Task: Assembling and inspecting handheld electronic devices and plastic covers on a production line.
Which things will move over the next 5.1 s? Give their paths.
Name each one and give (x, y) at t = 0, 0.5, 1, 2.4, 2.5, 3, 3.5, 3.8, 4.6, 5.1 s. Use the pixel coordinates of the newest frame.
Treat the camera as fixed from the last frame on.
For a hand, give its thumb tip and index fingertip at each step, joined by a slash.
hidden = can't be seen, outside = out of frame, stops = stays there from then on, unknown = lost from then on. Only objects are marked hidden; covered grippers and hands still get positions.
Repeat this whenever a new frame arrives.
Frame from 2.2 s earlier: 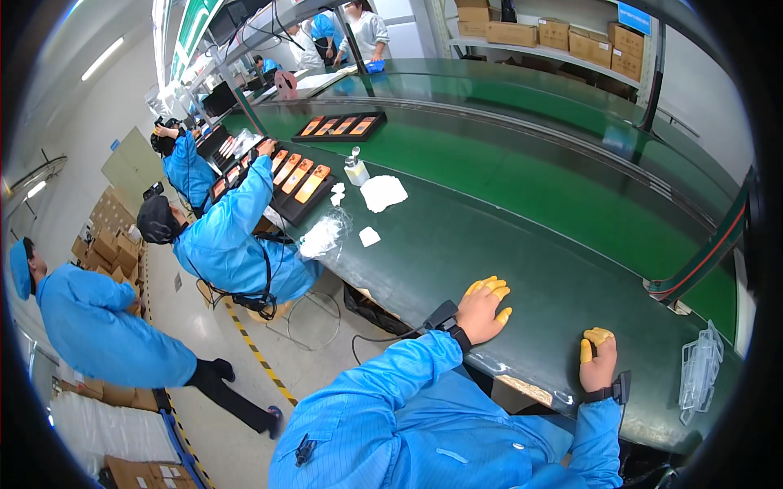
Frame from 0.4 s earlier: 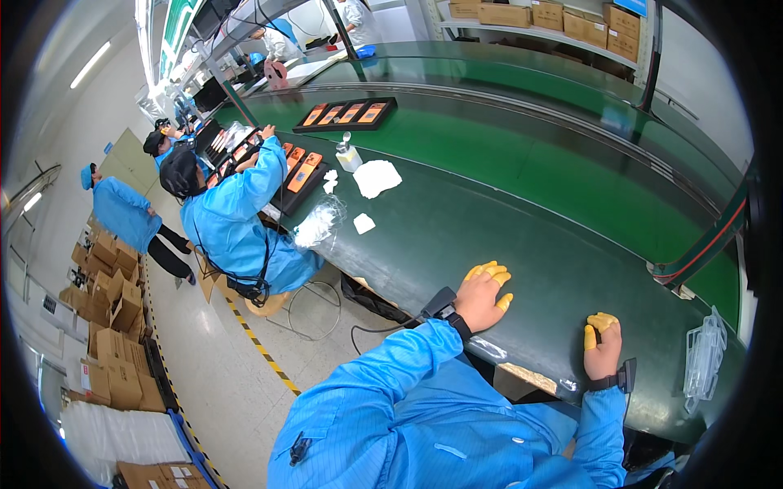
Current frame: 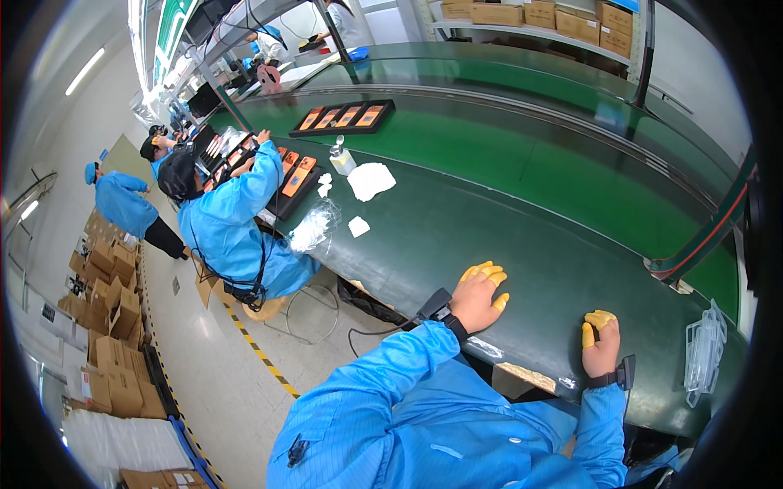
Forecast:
black foam phone tray: (343, 117) (343, 117) (343, 117) (390, 111) (391, 112) (403, 114) (515, 169) (584, 267) (599, 310) (597, 300)
orange smartphone: (369, 116) (369, 116) (369, 116) (421, 107) (421, 108) (437, 107) (562, 186) (616, 311) (657, 337) (653, 327)
left hand: (504, 297)/(503, 275) (502, 296)/(501, 276) (504, 293)/(503, 275) (407, 141)/(396, 127) (406, 140)/(396, 125) (415, 135)/(410, 130) (527, 232)/(523, 222) (570, 368)/(575, 350) (566, 339)/(575, 322) (576, 338)/(580, 319)
right hand: (589, 327)/(590, 321) (588, 327)/(589, 321) (587, 328)/(588, 320) (587, 340)/(590, 330) (587, 340)/(589, 330) (586, 338)/(588, 329) (582, 328)/(587, 321) (597, 332)/(617, 317) (697, 342)/(708, 343) (695, 370)/(704, 372)

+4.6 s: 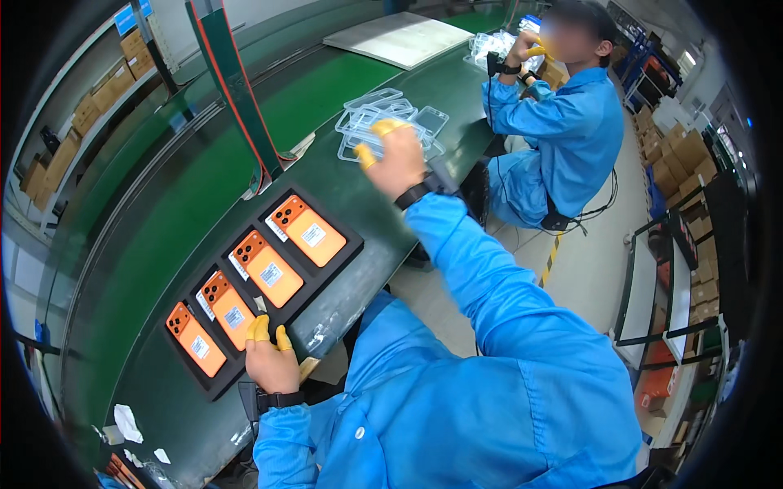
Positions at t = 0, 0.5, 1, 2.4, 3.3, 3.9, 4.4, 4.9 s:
orange smartphone: (308, 231) (305, 224) (303, 226) (292, 217) (301, 327) (309, 365) (308, 366) (303, 369)
clear plastic phone case: hidden (410, 135) (416, 103) (303, 355) (299, 363) (305, 367) stops
left hand: (280, 331)/(265, 318) (284, 319)/(265, 311) (283, 324)/(266, 315) (270, 383)/(279, 374) (272, 381)/(273, 365) (262, 387)/(274, 368) (283, 386)/(279, 368) (279, 385)/(278, 370)
right hand: (364, 151)/(376, 132) (408, 148)/(420, 133) (445, 129)/(446, 124) (306, 245)/(310, 225) (323, 302)/(307, 300) (324, 339)/(307, 344) (317, 341)/(302, 341) (315, 335)/(303, 321)

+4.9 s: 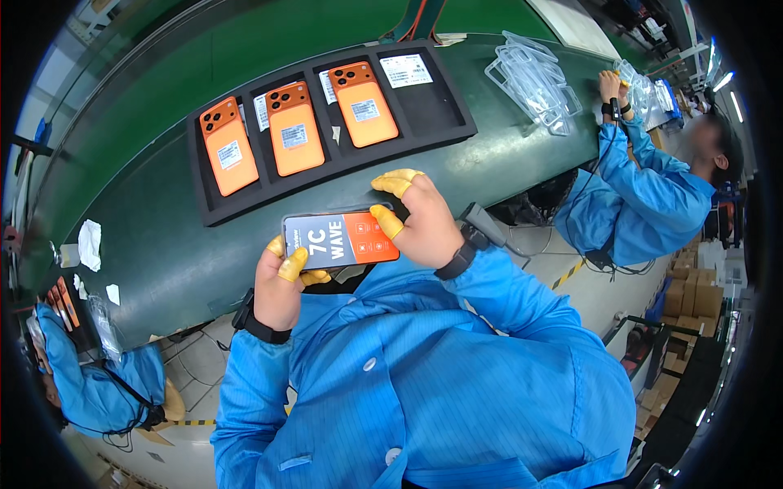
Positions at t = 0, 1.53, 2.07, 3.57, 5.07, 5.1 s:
orange smartphone: (341, 240) (337, 246) (338, 235) (362, 220) (369, 228) (369, 228)
clear plastic phone case: (341, 240) (342, 245) (344, 234) (363, 220) (369, 226) (370, 225)
left hand: (301, 247)/(304, 229) (334, 270)/(340, 248) (345, 256)/(351, 245) (317, 239)/(321, 228) (325, 247)/(327, 227) (325, 248)/(328, 226)
right hand: (383, 208)/(381, 184) (385, 237)/(373, 211) (386, 249)/(379, 252) (411, 234)/(403, 246) (416, 246)/(404, 246) (419, 243)/(406, 241)

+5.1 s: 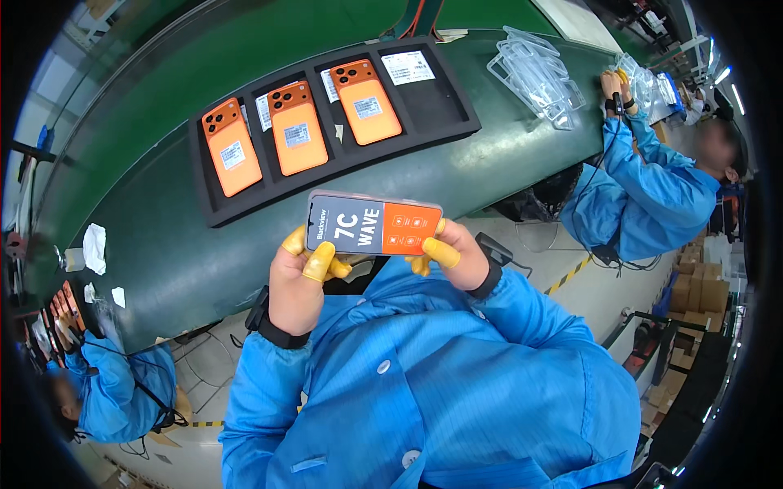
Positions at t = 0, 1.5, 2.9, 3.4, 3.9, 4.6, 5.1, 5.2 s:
orange smartphone: (373, 225) (421, 86) stops
orange smartphone: (366, 101) (366, 101) (375, 62) (374, 178) (339, 215) (369, 218) (356, 229) (357, 232)
clear plastic phone case: (373, 222) (421, 86) stops
clear plastic phone case: hidden hidden hidden hidden hidden (402, 160) (366, 197) (366, 198)
left hand: (329, 247)/(332, 225) (292, 245)/(302, 229) (292, 243)/(302, 228) (337, 193)/(350, 174) (304, 225)/(313, 210) (328, 235)/(337, 217) (328, 244)/(333, 222) (327, 246)/(333, 222)
right hand: (424, 240)/(410, 238) (452, 109)/(435, 115) (381, 89)/(389, 84) (403, 179)/(386, 171) (524, 101)/(550, 86) (467, 181)/(421, 181) (434, 222)/(383, 228) (431, 221)/(384, 229)

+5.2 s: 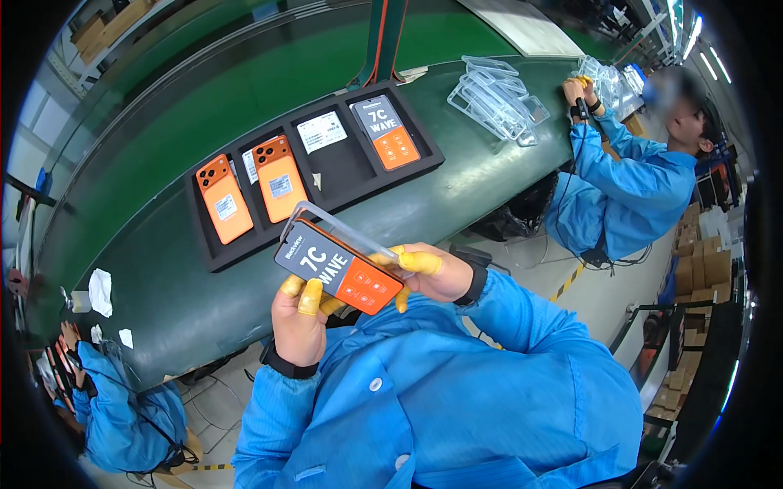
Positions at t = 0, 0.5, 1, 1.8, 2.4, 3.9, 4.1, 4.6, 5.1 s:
orange smartphone: (339, 268) (347, 266) (344, 266) (344, 268) (352, 276) (349, 289) (351, 285) (355, 286) (343, 273)
clear plastic phone case: (344, 237) (354, 242) (351, 242) (353, 243) (354, 247) (351, 286) (353, 282) (356, 281) (343, 272)
left hand: (314, 282)/(319, 261) (323, 281)/(332, 263) (324, 280)/(329, 260) (332, 289)/(326, 265) (333, 297)/(338, 274) (327, 296)/(338, 275) (332, 295)/(341, 277) (301, 274)/(312, 262) (286, 276)/(298, 259)
right hand: (402, 251)/(364, 263) (395, 273)/(368, 255) (388, 274)/(368, 259) (382, 282)/(367, 267) (390, 284)/(376, 275) (399, 292)/(399, 307) (403, 287)/(399, 300) (404, 297)/(398, 301) (397, 294)/(396, 307)

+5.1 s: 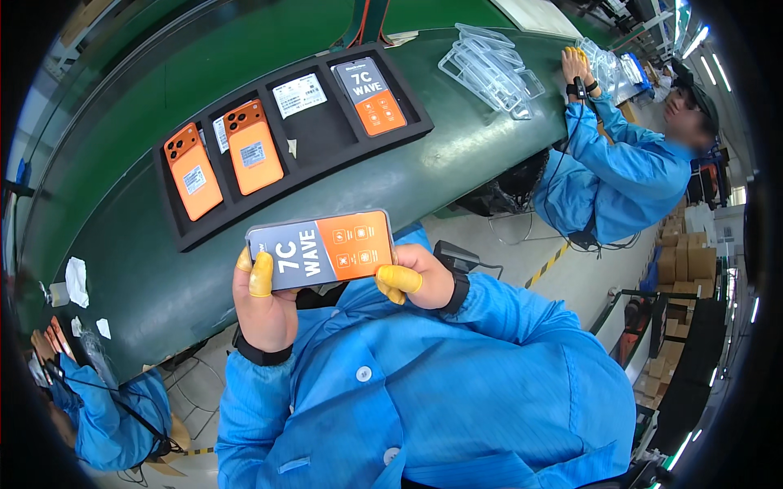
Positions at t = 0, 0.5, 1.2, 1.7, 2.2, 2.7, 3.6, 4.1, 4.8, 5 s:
orange smartphone: (321, 249) (314, 247) (306, 254) (298, 254) (328, 235) (364, 232) stops
clear plastic phone case: (321, 248) (314, 247) (306, 254) (298, 254) (328, 235) (364, 232) stops
left hand: (258, 255)/(271, 235) (252, 263)/(255, 237) (314, 269)/(327, 250) (310, 270)/(328, 256) (280, 272)/(303, 267) (326, 267)/(348, 269) (325, 270)/(343, 279) (327, 268)/(344, 281) (318, 272)/(342, 271) (322, 278)/(345, 282)
right hand: (380, 273)/(379, 287) (373, 260)/(374, 278) (353, 255)/(350, 272) (355, 250)/(349, 268) (386, 223)/(377, 237) (346, 264)/(340, 277) (350, 264)/(344, 271) (352, 265)/(344, 272) (361, 252)/(346, 267) (384, 235)/(355, 244)

